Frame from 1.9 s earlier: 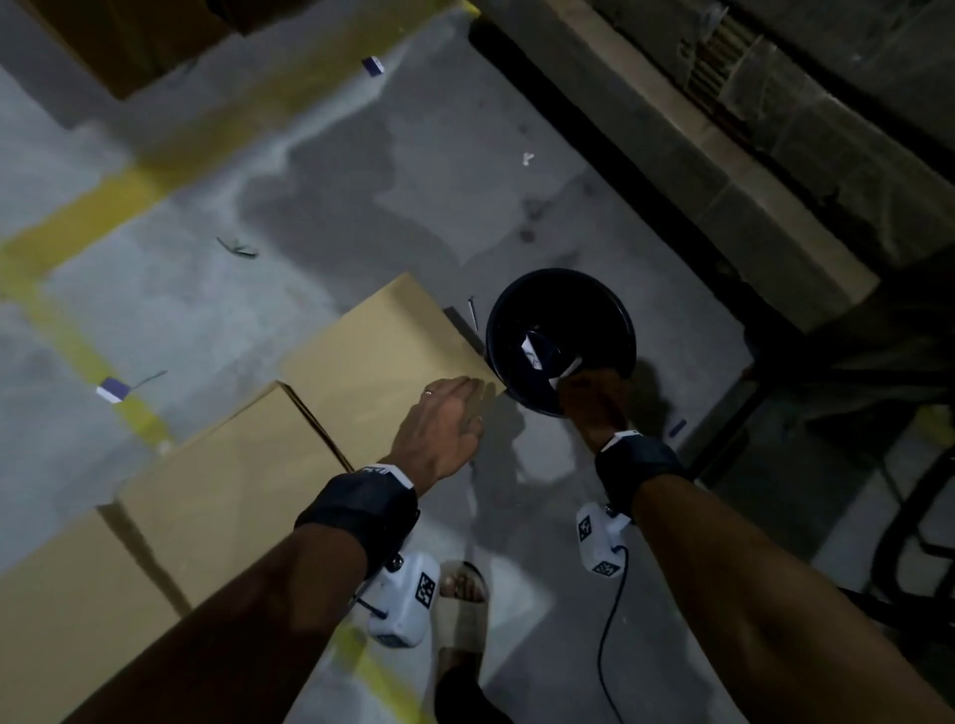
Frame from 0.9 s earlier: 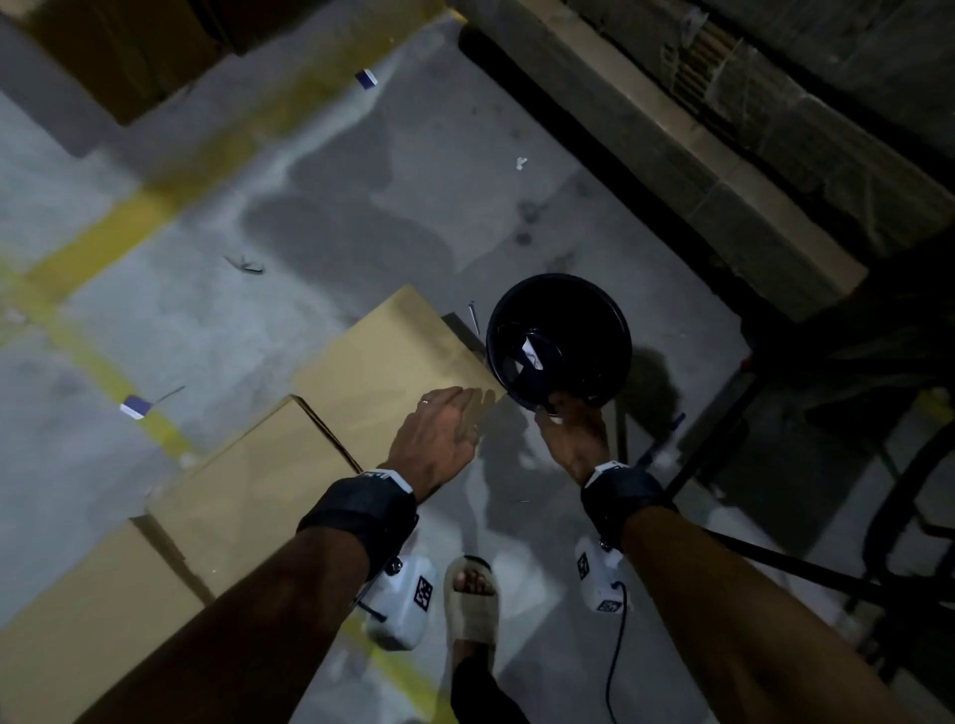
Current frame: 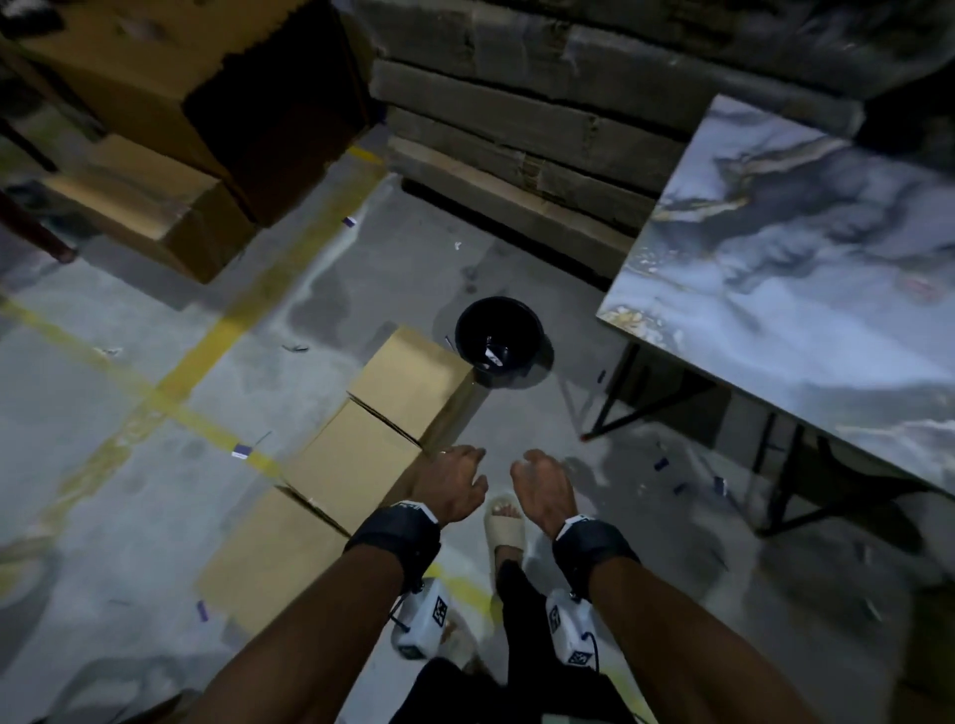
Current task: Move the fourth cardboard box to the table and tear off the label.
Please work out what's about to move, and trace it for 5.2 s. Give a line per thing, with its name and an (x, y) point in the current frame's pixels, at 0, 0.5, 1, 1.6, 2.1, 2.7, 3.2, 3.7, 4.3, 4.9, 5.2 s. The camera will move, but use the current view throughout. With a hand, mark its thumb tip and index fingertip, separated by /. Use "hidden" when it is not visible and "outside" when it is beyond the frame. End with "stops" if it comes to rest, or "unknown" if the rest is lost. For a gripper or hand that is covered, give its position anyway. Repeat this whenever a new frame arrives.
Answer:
left hand: (484, 472)/(479, 444) (723, 593)/(712, 550) outside outside outside outside outside outside outside outside outside
right hand: (514, 465)/(524, 464) (766, 608)/(758, 609) outside outside outside outside outside outside outside outside outside

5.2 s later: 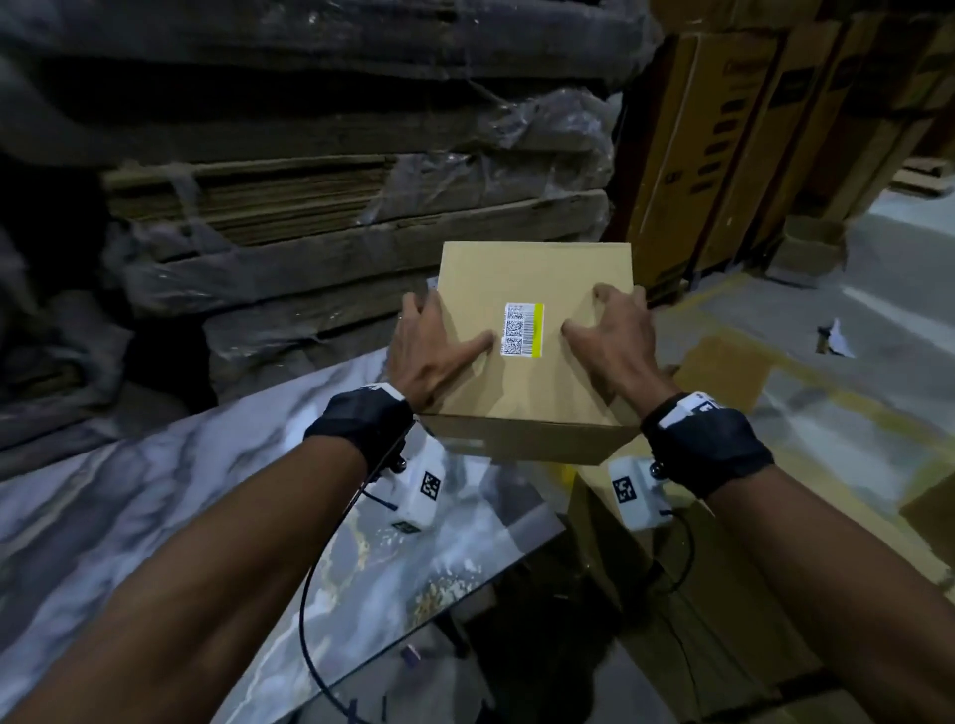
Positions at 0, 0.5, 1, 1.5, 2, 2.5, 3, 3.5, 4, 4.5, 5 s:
cardboard box: (533, 346) (384, 408) (252, 501) (234, 519) stops
white barcode label with yellow stripe: (522, 330) (368, 385) (214, 468) (190, 488) (192, 492) (192, 495) (192, 494) (189, 494) (187, 496) (192, 495) (196, 493)
left hand: (495, 333)/(446, 314) (336, 390)/(277, 381) (172, 482)/(99, 481) (132, 503)/(80, 488) (141, 493)/(139, 471) (125, 506)/(116, 498) (130, 498)/(127, 489) (128, 495)/(130, 463) (134, 496)/(132, 459) (131, 501)/(133, 468) (140, 497)/(135, 466)
right hand: (571, 325)/(594, 302) (408, 368)/(429, 355) (256, 442)/(288, 420) (237, 461)/(261, 434) (166, 481)/(155, 467) (178, 465)/(165, 475) (150, 469)/(169, 463) (183, 466)/(166, 470) (167, 463)/(182, 464) (189, 475)/(180, 469) (182, 461)/(194, 458)

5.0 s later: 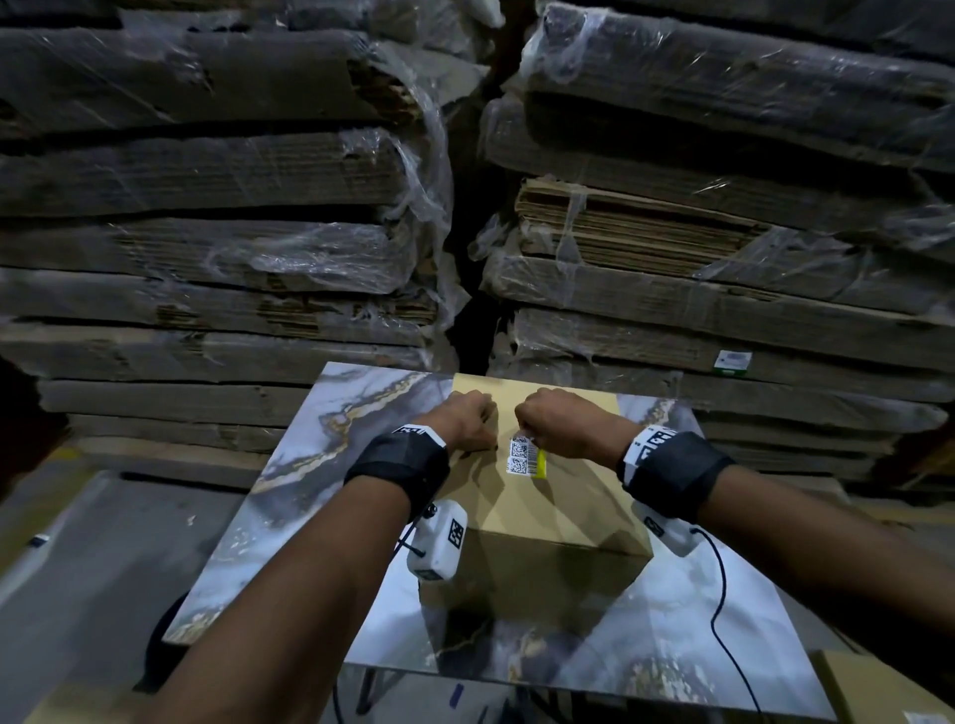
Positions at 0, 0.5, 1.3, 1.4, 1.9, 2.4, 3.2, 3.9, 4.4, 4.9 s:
right hand: (530, 426)/(534, 428) (548, 431)/(527, 414) (545, 425)/(551, 432) (544, 424)/(548, 432) (539, 446)/(556, 449) (540, 438)/(552, 451) (548, 455)/(554, 464) (544, 404)/(559, 421) (535, 434)/(524, 419) (535, 431)/(529, 418)

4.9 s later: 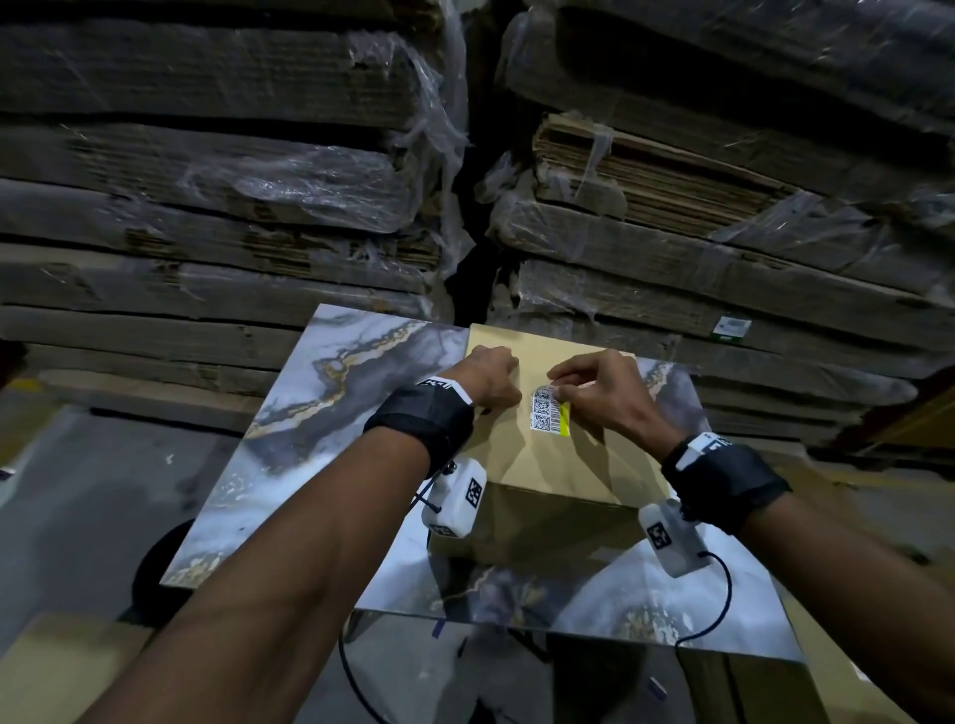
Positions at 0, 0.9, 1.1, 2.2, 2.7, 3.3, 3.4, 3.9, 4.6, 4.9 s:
right hand: (557, 392)/(552, 377) (551, 406)/(529, 385) (542, 400)/(523, 395) (532, 402)/(568, 417) (543, 414)/(551, 424) (558, 405)/(571, 416) (553, 403)/(568, 415) (553, 423)/(571, 432) (568, 366)/(578, 379) (566, 397)/(572, 396)

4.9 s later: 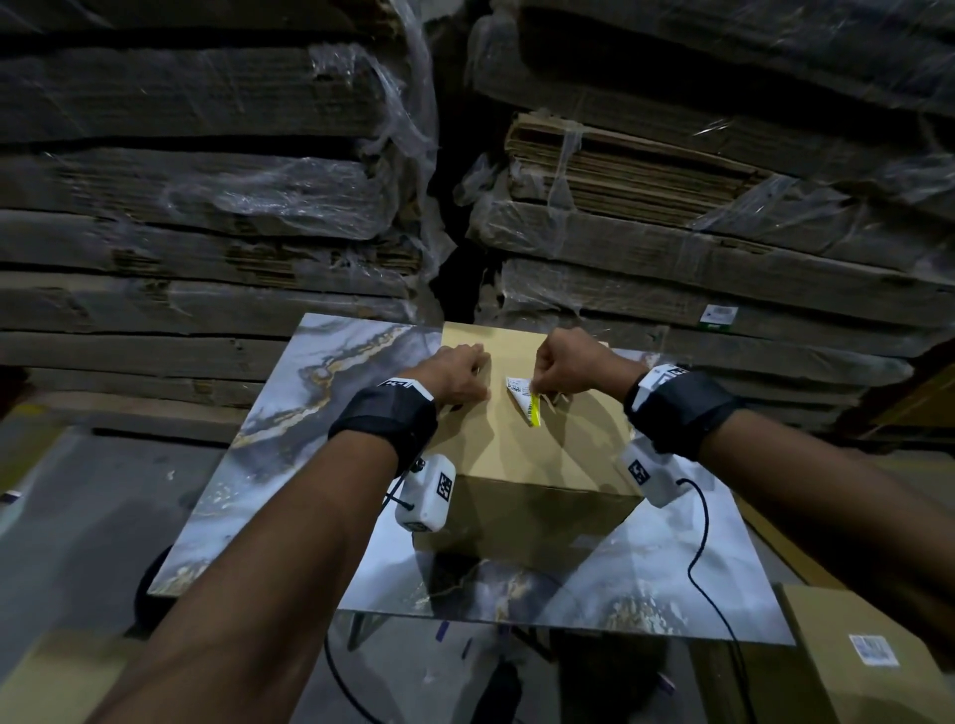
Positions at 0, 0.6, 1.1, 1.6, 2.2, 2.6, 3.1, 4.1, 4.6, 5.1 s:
white barcode label with yellow stripe: (524, 399) (523, 396) (521, 397) (521, 398) (518, 397) (521, 397) (519, 394) (514, 398) (562, 338) (580, 344)
left hand: (485, 387)/(481, 355) (484, 394)/(478, 365) (484, 390)/(479, 359) (484, 388)/(477, 356) (481, 390)/(477, 356) (487, 394)/(492, 356) (489, 396)/(492, 359) (492, 395)/(493, 358) (507, 401)/(507, 363) (524, 422)/(532, 384)
right hand: (536, 389)/(542, 389) (526, 379)/(526, 365) (531, 370)/(539, 357) (540, 406)/(545, 416) (533, 402)/(543, 410) (535, 388)/(551, 411) (535, 413)/(542, 429) (526, 385)/(532, 405) (567, 376)/(551, 365) (594, 364)/(563, 368)

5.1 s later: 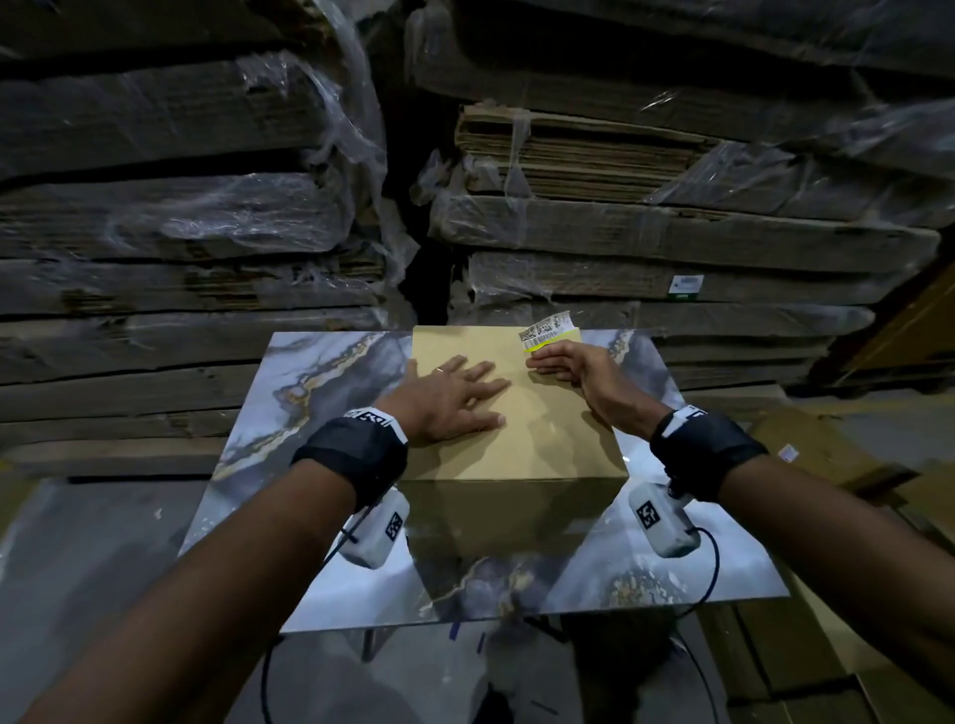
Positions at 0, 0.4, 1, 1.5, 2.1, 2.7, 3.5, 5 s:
left hand: (503, 418)/(507, 378) (514, 441)/(524, 399) (502, 432)/(525, 400) (505, 440)/(525, 401) (503, 448)/(529, 412) (481, 448)/(505, 404) (460, 446)/(492, 420) (469, 405)/(488, 370)
right hand: (566, 351)/(536, 359) (562, 342)/(529, 357) (563, 345)/(531, 356) (562, 347)/(535, 355) (554, 347)/(529, 356) (548, 351)/(522, 361) stops

